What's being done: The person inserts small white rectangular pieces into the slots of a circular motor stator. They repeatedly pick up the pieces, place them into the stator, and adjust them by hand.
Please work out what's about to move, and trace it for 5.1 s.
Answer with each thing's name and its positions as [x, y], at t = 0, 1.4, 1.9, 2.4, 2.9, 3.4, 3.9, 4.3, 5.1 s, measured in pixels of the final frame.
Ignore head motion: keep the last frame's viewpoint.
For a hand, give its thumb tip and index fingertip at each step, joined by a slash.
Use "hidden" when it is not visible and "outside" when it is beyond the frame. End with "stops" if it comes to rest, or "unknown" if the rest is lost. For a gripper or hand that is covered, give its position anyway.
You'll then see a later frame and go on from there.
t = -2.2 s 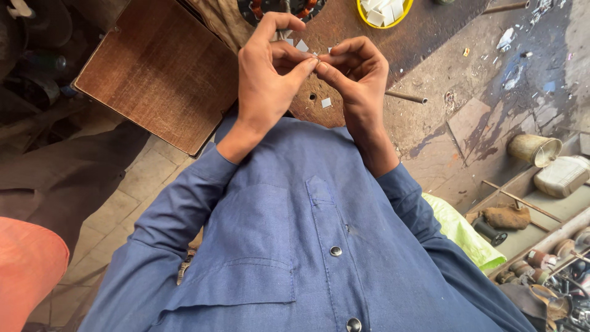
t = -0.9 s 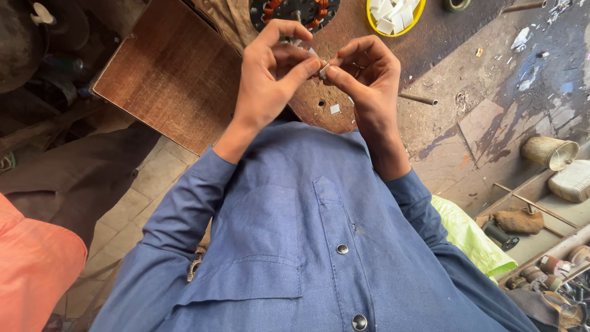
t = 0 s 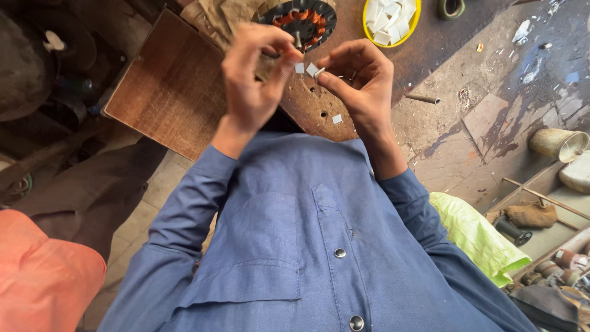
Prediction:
circular motor stator with copper coils and shaft: [297, 22] [301, 24] [295, 23] [284, 21] [283, 23] [289, 28] [283, 33] [272, 33] [274, 36]
small white rectangular piece: [319, 73] [316, 38] [318, 20] [303, 24] [299, 21] [297, 23] [295, 25] [294, 27] [292, 34]
left hand: [309, 55]/[293, 33] [313, 39]/[316, 13] [314, 36]/[308, 10] [306, 31]/[284, 15] [292, 30]/[283, 18] [287, 32]/[290, 23] [288, 39]/[290, 29] [291, 43]/outside [279, 39]/[283, 9]
right hand: [322, 75]/[334, 55] [328, 33]/[325, 31] [325, 26]/[329, 17] [308, 30]/[311, 23] [303, 29]/[309, 22] [308, 35]/[303, 25] [312, 37]/[302, 26] [302, 41]/[320, 8] [297, 39]/[303, 16]

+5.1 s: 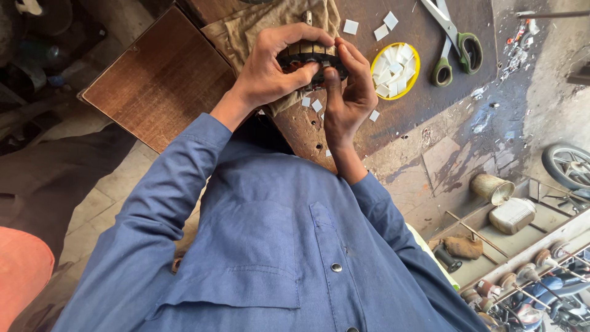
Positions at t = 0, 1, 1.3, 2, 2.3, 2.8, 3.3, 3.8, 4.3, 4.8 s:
circular motor stator with copper coils and shaft: [313, 63] [315, 64] [319, 63] [326, 68] [321, 67] [331, 65] [342, 63] [371, 62] stops
small white rectangular piece: [317, 105] [317, 105] [317, 105] [317, 105] [317, 101] [288, 115] [299, 115] [335, 101] [338, 106] [334, 109]
left hand: [314, 66]/[327, 41] [313, 66]/[323, 37] [320, 65]/[319, 47] [311, 51]/[307, 51] [294, 48]/[293, 49] unknown
right hand: [328, 68]/[340, 50] [335, 64]/[342, 50] [352, 66]/[365, 50] [304, 135]/[310, 113] [302, 137]/[319, 105] [285, 145]/[297, 115] [306, 119]/[309, 116] [348, 109]/[343, 102] [341, 114]/[341, 108] [342, 118]/[340, 113]

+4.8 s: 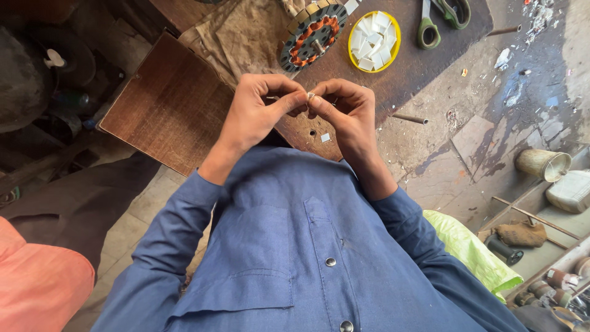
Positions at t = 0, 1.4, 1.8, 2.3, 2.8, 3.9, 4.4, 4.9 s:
circular motor stator with copper coils and shaft: [314, 38] [280, 52] [292, 54] [292, 52] [291, 51] [285, 49] stops
small white rectangular piece: [310, 96] [319, 56] [317, 49] [308, 50] [306, 45] hidden hidden hidden
left hand: [304, 95]/[307, 96] [291, 65]/[293, 29] [304, 59]/[303, 35] [303, 60]/[304, 30] [304, 59]/[303, 29] [295, 51]/[290, 41] [292, 52]/[288, 46] [294, 55]/[288, 48]
right hand: [312, 101]/[311, 98] [323, 57]/[319, 48] [322, 53]/[322, 46] [314, 52]/[314, 45] [311, 48]/[311, 40] [302, 50]/[302, 42] [304, 50]/[302, 42] [301, 53]/[297, 43]

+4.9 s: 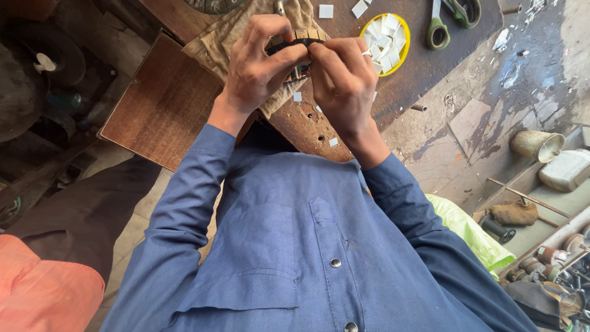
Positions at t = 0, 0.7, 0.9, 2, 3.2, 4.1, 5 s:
left hand: [307, 56]/[302, 49] [301, 55]/[302, 30] [299, 55]/[300, 32] [299, 55]/[300, 36] [293, 57]/[294, 37] [304, 54]/[298, 39] [301, 54]/[297, 39]
right hand: [316, 55]/[314, 46] [315, 57]/[313, 50] [313, 57]/[313, 50] [315, 55]/[313, 50] [307, 63]/[308, 56] [313, 58]/[310, 48] [313, 56]/[312, 59]

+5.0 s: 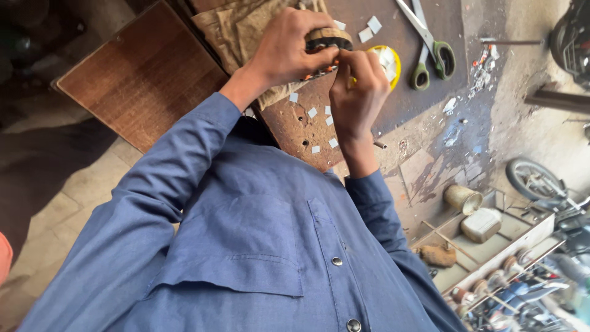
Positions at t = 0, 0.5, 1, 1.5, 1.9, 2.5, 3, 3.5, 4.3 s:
circular motor stator with copper coils and shaft: [323, 51] [314, 46] [322, 45] [325, 45] [320, 47] [323, 47] [327, 51] [334, 43] [333, 44]
left hand: [334, 50]/[331, 36] [320, 44]/[328, 25] [323, 44]/[332, 32] [334, 42]/[336, 32] [329, 43]/[333, 27] [329, 46]/[330, 25] [327, 50]/[332, 29] [333, 45]/[340, 25] [334, 46]/[344, 26]
right hand: [344, 55]/[343, 57] [341, 60]/[369, 32] [338, 56]/[357, 44] [343, 56]/[346, 46] [335, 59]/[345, 45] [334, 58]/[335, 42] [327, 66]/[331, 47] [338, 55]/[335, 40] [335, 49]/[341, 43]

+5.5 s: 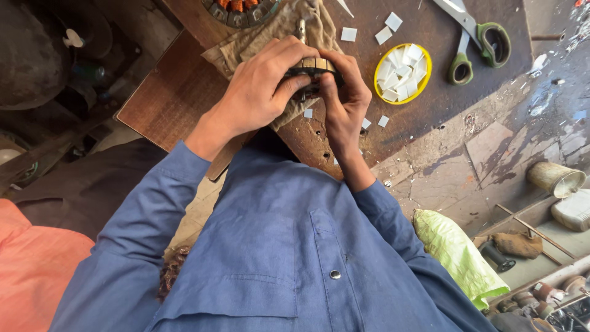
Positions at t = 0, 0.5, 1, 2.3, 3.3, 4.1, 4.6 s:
circular motor stator with copper coils and shaft: [310, 74] [309, 75] [305, 81] [305, 74] [304, 80] [301, 113] [308, 105]
left hand: [308, 77]/[314, 52] [307, 78]/[315, 54] [304, 81]/[316, 56] [306, 79]/[307, 56] [305, 86]/[309, 59] [300, 135]/[300, 115] [307, 116]/[305, 94]
right hand: [321, 73]/[323, 53] [317, 73]/[324, 54] [326, 84]/[333, 66] [313, 78]/[324, 61] [319, 84]/[323, 67] [310, 132]/[316, 118] [314, 114]/[319, 96]

